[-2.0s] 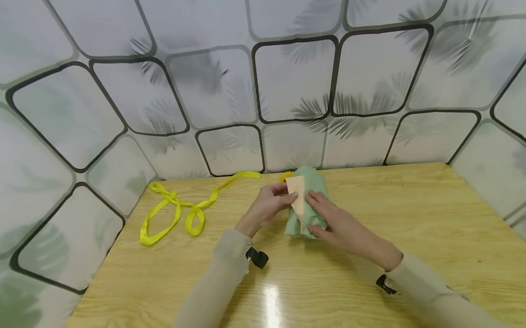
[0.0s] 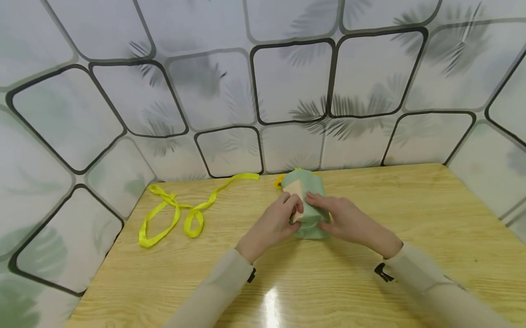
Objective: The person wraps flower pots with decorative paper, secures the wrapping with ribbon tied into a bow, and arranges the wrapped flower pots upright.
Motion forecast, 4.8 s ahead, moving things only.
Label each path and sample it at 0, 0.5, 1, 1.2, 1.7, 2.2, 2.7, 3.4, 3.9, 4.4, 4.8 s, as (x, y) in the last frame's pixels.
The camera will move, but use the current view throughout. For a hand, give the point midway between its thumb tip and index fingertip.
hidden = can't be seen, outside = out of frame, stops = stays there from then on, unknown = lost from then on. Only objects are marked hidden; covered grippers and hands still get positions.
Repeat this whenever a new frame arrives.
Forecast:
left hand: (300, 217) (302, 221) (300, 214) (300, 214) (300, 215) (299, 218) (299, 224) (273, 204) (224, 195) (222, 198) (227, 200)

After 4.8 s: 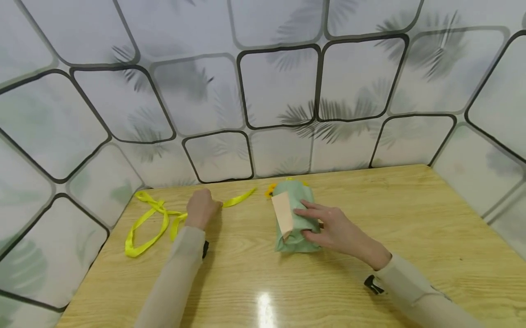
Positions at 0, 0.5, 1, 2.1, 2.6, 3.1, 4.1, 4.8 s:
yellow ribbon: (166, 213) (166, 214) (191, 202) (209, 202) stops
left hand: (216, 205) (235, 180) (281, 161) (281, 206) (290, 235) (287, 232) (296, 231) (295, 228)
right hand: (298, 222) (297, 223) (297, 223) (297, 222) (293, 223) (293, 220) (298, 220) (325, 191)

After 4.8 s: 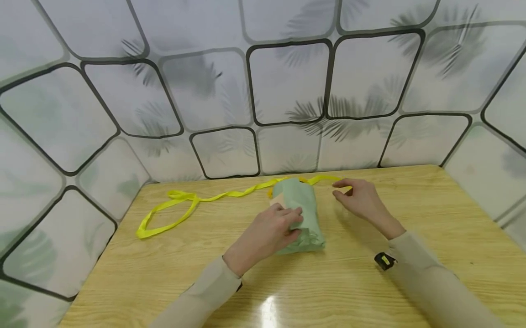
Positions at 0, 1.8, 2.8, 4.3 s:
yellow ribbon: (222, 196) (245, 189) (261, 186) (315, 181)
right hand: (333, 190) (384, 177) (346, 166) (349, 187)

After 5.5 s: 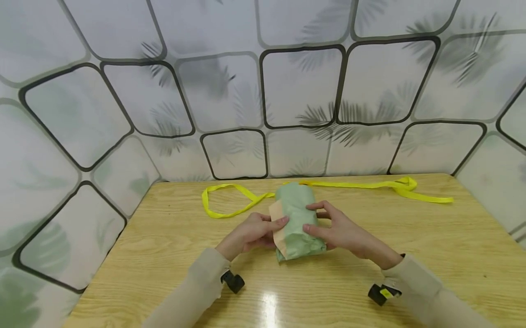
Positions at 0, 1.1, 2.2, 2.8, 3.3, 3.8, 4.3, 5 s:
flower pot wrapped in green paper: (298, 221) (322, 226) (322, 227) (335, 223) (322, 200) (299, 193) (297, 191) (301, 216)
yellow ribbon: (325, 184) (325, 184) (325, 184) (292, 196) (291, 199) (336, 188) (332, 188) (344, 207)
left hand: (288, 222) (311, 224) (300, 219) (257, 219) (280, 204) (292, 202) (287, 203) (293, 225)
right hand: (305, 216) (335, 208) (328, 216) (341, 210) (326, 190) (304, 185) (295, 186) (319, 203)

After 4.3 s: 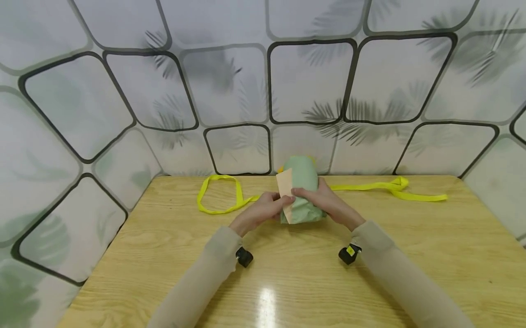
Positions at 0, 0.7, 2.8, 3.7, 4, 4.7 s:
flower pot wrapped in green paper: (301, 190) (305, 215) stops
yellow ribbon: (337, 188) (349, 208) (340, 219) (339, 220) (339, 219) (336, 217)
left hand: (291, 202) (297, 224) (296, 214) (306, 228) stops
right hand: (299, 185) (324, 203) (438, 201) (413, 182) (378, 174) (311, 172)

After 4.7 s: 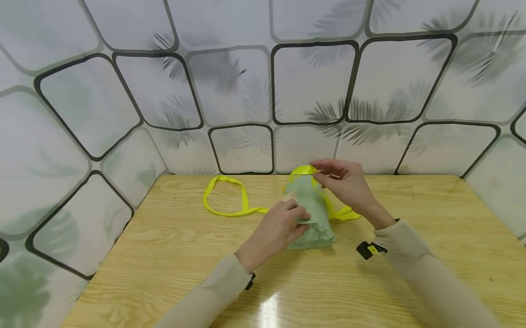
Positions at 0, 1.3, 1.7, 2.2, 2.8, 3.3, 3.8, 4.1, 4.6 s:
yellow ribbon: (337, 215) (305, 193) (305, 193) (305, 193) (310, 193) (300, 200) (271, 212) (267, 212) (264, 212)
left hand: (308, 225) (306, 224) (302, 225) (301, 226) (296, 199) (273, 209) (235, 226) (226, 227) (210, 227)
right hand: (313, 170) (318, 229) (313, 224) stops

